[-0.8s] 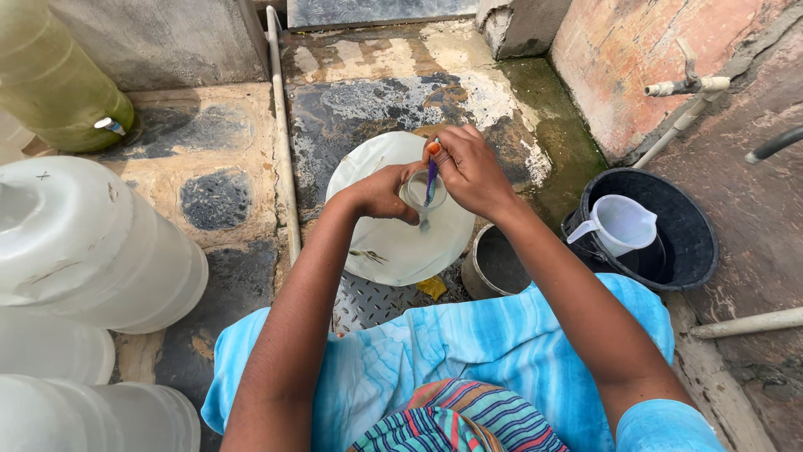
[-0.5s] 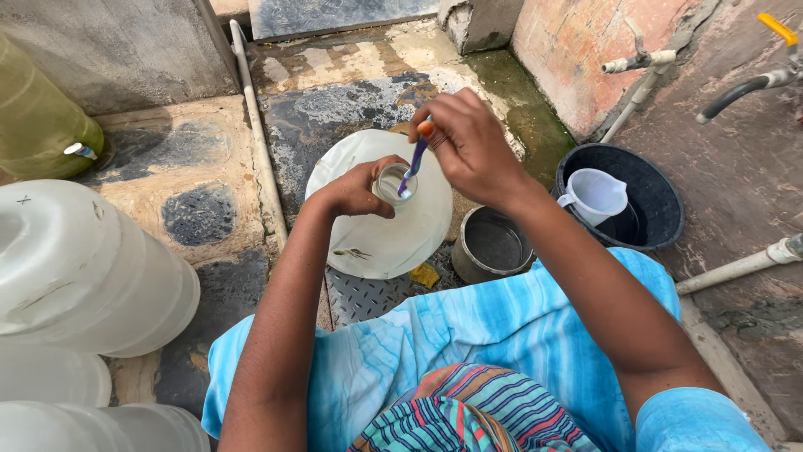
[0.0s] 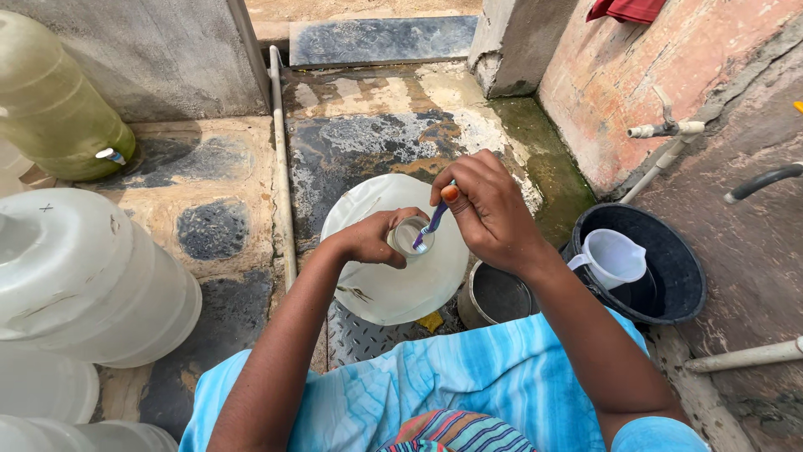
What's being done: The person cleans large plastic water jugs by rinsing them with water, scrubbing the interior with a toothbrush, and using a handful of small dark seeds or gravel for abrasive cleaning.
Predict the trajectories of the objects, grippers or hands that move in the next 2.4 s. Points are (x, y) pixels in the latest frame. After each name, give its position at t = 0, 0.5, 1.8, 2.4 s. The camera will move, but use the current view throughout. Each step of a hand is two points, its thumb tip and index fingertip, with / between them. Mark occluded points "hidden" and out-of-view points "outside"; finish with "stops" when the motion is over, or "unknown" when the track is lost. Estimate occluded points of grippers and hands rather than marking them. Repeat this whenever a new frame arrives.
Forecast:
purple toothbrush: (434, 220) (456, 212) (436, 195) (428, 205)
left hand: (398, 268)/(424, 227) (396, 262)/(421, 223) (405, 263)/(416, 210) (404, 264)/(415, 215)
right hand: (443, 197)/(442, 204) (464, 205)/(466, 209) (450, 158)/(446, 178) (439, 174)/(437, 189)

